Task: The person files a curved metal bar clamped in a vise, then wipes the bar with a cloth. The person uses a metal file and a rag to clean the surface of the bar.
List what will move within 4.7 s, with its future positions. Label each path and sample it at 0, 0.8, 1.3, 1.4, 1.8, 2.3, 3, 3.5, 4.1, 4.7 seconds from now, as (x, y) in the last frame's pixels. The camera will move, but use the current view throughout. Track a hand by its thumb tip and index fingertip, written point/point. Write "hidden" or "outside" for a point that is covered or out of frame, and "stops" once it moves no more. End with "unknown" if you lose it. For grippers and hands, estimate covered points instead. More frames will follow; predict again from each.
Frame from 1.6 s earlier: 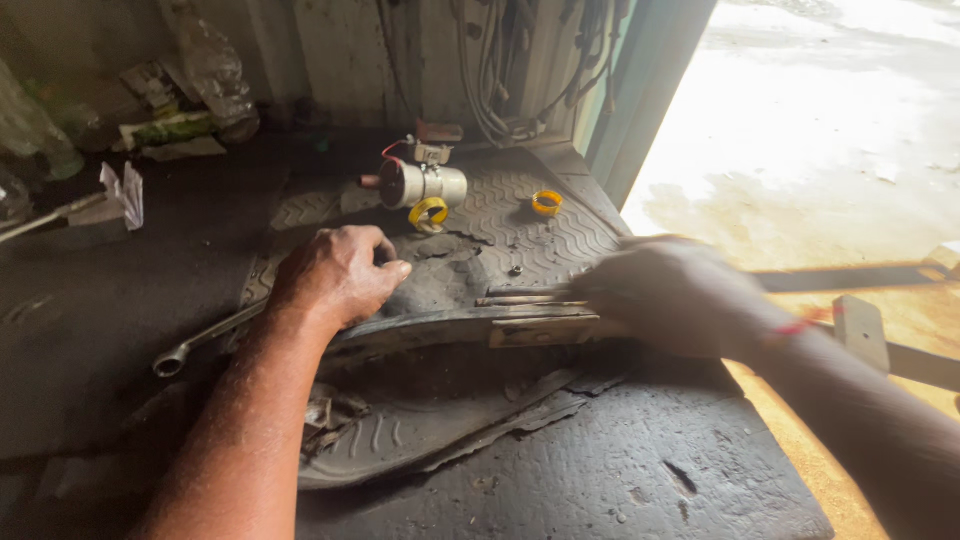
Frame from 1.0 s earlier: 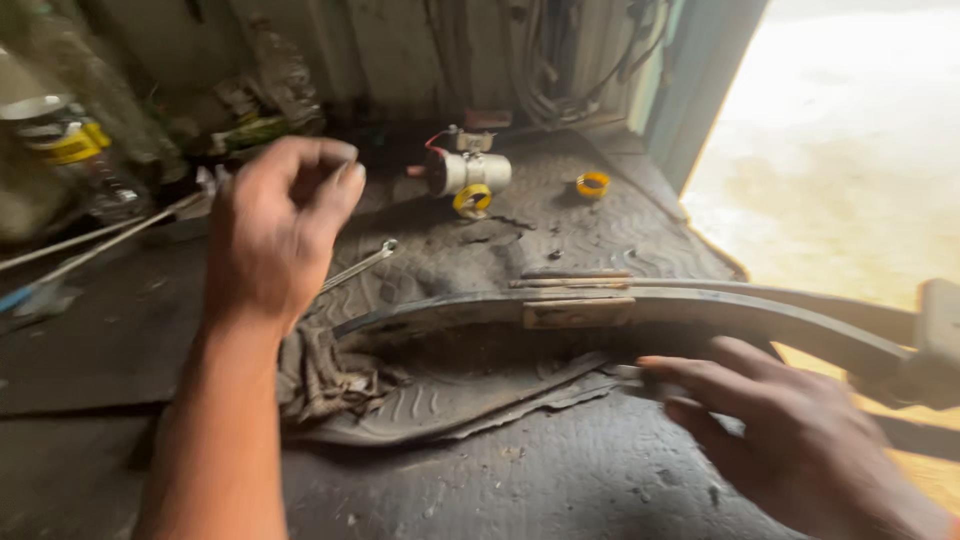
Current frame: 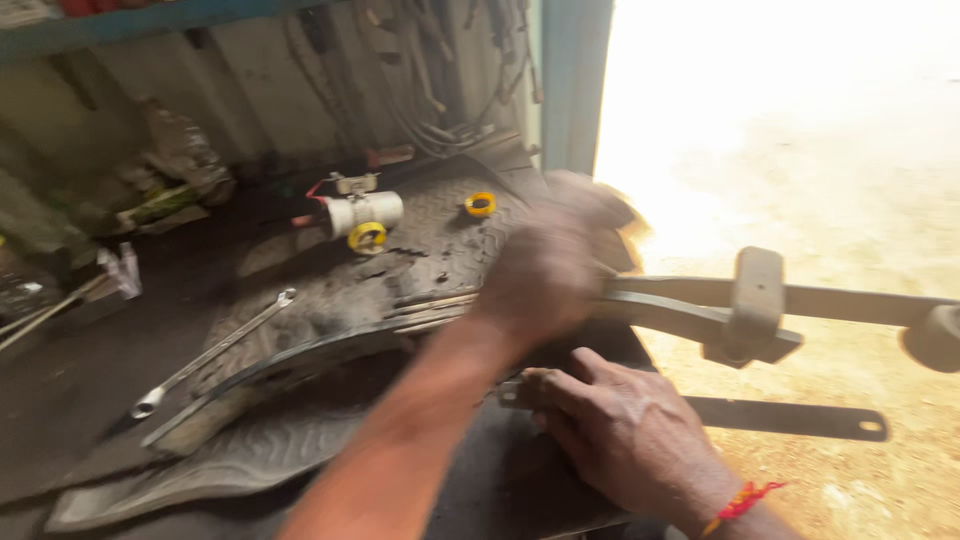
dirty brown rag: (597, 228) (577, 282) (529, 280) (517, 295) (221, 270) (516, 315) (543, 295) (441, 332) (415, 351) (395, 326)
flat metal hacksaw blade: (698, 411) (679, 414) (682, 423) (684, 424) (668, 420) (679, 422) (672, 426) (673, 433) (661, 432) (680, 433)
left hand: (591, 255)/(605, 256) (575, 298)/(599, 257) (494, 325)/(507, 297) (468, 343)/(479, 313) (229, 261)/(247, 263) (490, 335)/(515, 269) (524, 308)/(528, 293) (389, 345)/(421, 313) (372, 381)/(413, 338) (350, 339)/(379, 310)
right hand: (549, 420)/(532, 388) (541, 434)/(528, 378) (569, 425)/(565, 363) (569, 428)/(563, 366) (561, 431)/(555, 366) (574, 437)/(564, 371) (557, 446)/(542, 385) (561, 450)/(547, 389) (559, 452)/(545, 389) (554, 450)/(539, 393)

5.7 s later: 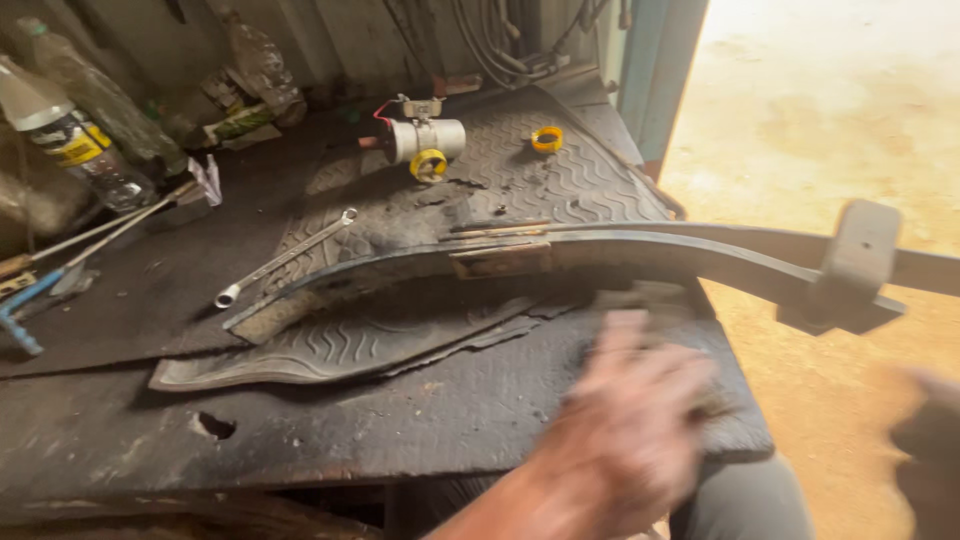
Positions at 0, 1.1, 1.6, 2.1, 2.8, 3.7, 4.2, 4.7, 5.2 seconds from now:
dirty brown rag: (653, 322) (866, 388) (520, 339) (507, 285) (519, 230) (428, 241) (320, 278) (274, 305) (407, 245)
left hand: (683, 415)/(702, 390) (799, 382)/(846, 389) (561, 413)/(564, 385) (441, 213)/(459, 184) (498, 262)/(534, 234) (430, 260)/(430, 224) (336, 290)/(334, 261) (279, 322)/(272, 274) (485, 228)/(481, 201)
right hand: (768, 425)/(796, 346) (868, 471)/(912, 378) unknown

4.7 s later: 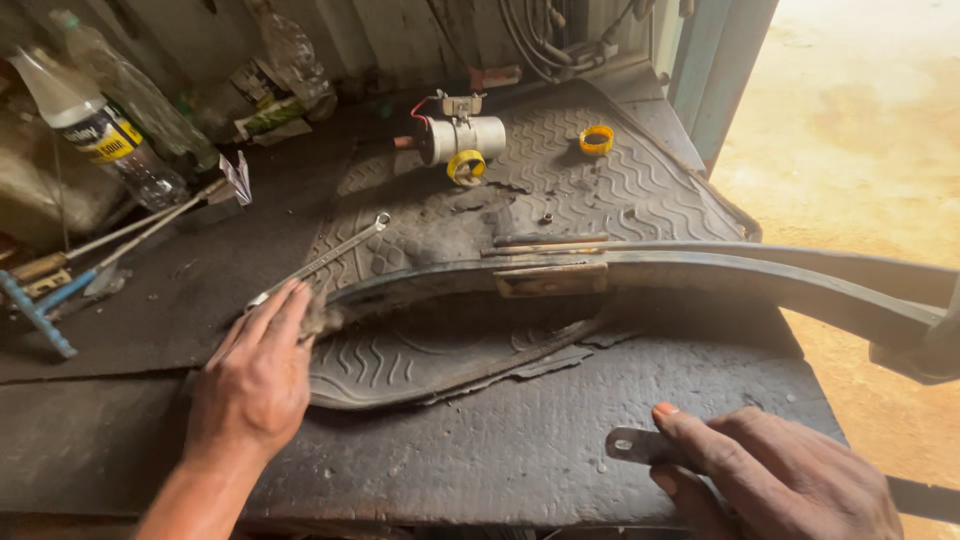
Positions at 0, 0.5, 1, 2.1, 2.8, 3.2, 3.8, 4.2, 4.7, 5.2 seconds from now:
dirty brown rag: (307, 320) (450, 264) (311, 196) (518, 256) (593, 244) (571, 236) (582, 241) (654, 262) (607, 230) (641, 223)
flat metal hacksaw blade: (847, 486) (934, 496) (934, 487) outside (959, 474) outside outside outside outside (832, 457)
left hand: (312, 337)/(307, 287) (534, 248)/(529, 218) (298, 138)/(272, 151) (586, 266)/(602, 254) (714, 267)/(746, 253) (658, 275)/(691, 255) (669, 273)/(706, 253) (842, 300)/(863, 292) (662, 264)/(679, 238) (667, 227)/(650, 223)
right hand: (669, 482)/(668, 406) (663, 474)/(669, 407) (652, 474)/(661, 409) (658, 482)/(665, 412) (654, 478)/(659, 406) (660, 476)/(661, 408) (664, 474)/(673, 405) (673, 464)/(682, 401) (679, 451)/(666, 409) (627, 478)/(591, 411)

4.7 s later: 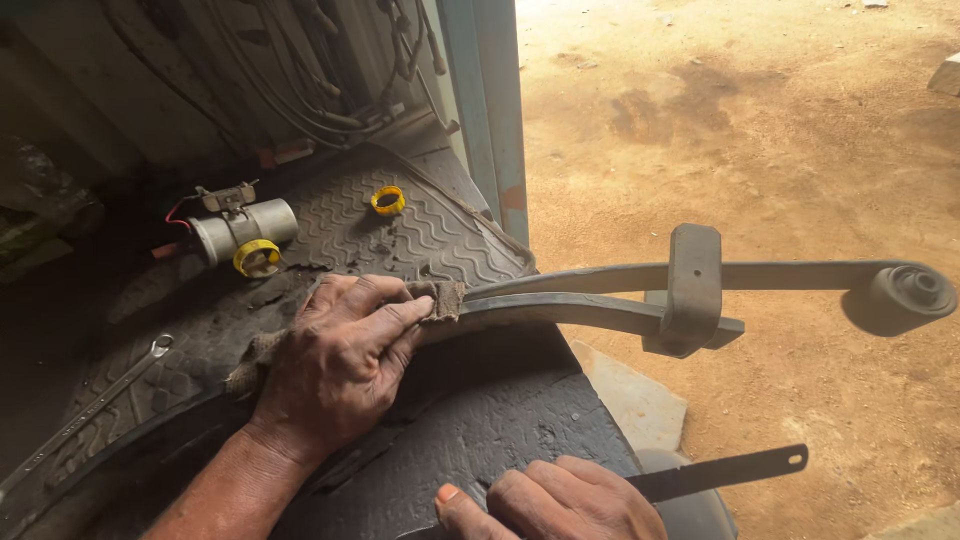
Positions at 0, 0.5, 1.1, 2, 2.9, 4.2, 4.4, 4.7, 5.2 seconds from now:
dirty brown rag: (353, 315) (409, 286) (304, 255) (656, 249) (720, 275) (602, 283) (554, 299) (475, 323) (319, 435)
flat metal hacksaw blade: (615, 492) (568, 486) outside stops
curved metal leaf spring bar: (375, 330) (375, 330) (375, 330) (358, 342) (386, 360) (417, 370) (421, 373) (409, 372) (412, 377)
left hand: (419, 331)/(426, 301) (428, 285)/(421, 281) (274, 205)/(308, 203) (219, 424)/(216, 380) (243, 477)/(211, 405) (276, 462)/(245, 413) (279, 477)/(245, 417) (261, 497)/(235, 422) (220, 526)/(187, 462)
right hand: (477, 517)/(447, 484) outside/(392, 506) (326, 307)/(351, 246) (627, 268)/(637, 260) (709, 281)/(689, 265) (579, 337)/(580, 270) (563, 355)/(548, 282) (507, 335)/(474, 302) outside/(176, 451)

